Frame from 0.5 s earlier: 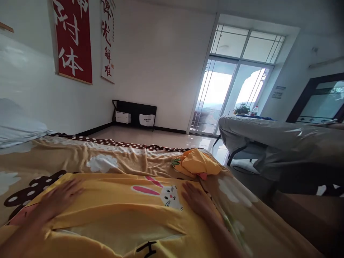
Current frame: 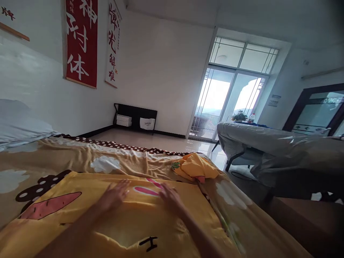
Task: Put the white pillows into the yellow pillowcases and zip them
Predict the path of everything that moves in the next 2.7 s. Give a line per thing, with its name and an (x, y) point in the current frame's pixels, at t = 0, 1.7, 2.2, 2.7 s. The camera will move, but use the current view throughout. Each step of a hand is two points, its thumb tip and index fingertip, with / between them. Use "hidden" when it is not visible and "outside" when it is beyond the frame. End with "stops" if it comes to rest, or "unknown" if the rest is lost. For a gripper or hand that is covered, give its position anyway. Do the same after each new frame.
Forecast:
right hand: (161, 195)/(158, 188) (210, 228)/(205, 213) (213, 229)/(207, 214) outside/(130, 246)

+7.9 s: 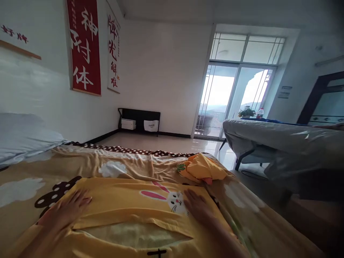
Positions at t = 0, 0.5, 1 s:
right hand: (185, 200)/(184, 191) (173, 197)/(172, 189) unknown

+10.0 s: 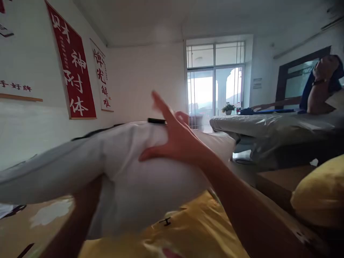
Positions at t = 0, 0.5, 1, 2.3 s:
yellow pillowcase with rabbit and carrot print: (167, 235) (167, 235) (167, 235) (128, 241)
white pillow: (134, 172) (174, 180) (186, 196) (227, 158)
right hand: (145, 154)/(155, 113) (165, 144)/(172, 146) (143, 173)/(134, 144) (210, 116)/(210, 110)

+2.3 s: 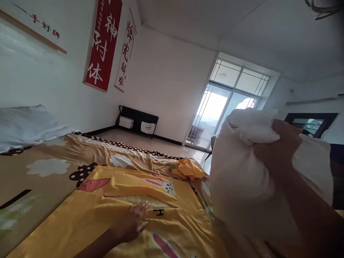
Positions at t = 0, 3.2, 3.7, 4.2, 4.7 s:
yellow pillowcase with rabbit and carrot print: (134, 219) (86, 221) (81, 214) (92, 211) (92, 216)
white pillow: (258, 179) (185, 198) (176, 202) (168, 205) (183, 214)
left hand: (146, 227)/(150, 208) (133, 215)/(134, 215) (127, 204)/(125, 210) (131, 216)/(127, 224) (122, 186)/(124, 185)
right hand: (254, 137)/(257, 132) (141, 197)/(134, 196) unknown

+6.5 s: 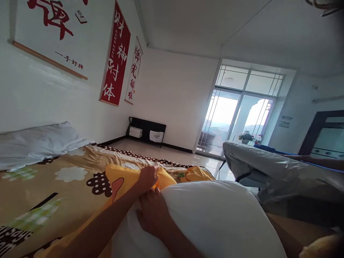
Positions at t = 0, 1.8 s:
yellow pillowcase with rabbit and carrot print: (116, 204) (112, 211)
white pillow: (204, 222) (187, 216)
left hand: (155, 177)/(158, 174) (132, 223)/(130, 230)
right hand: (140, 205)/(139, 192) (157, 243)/(151, 223)

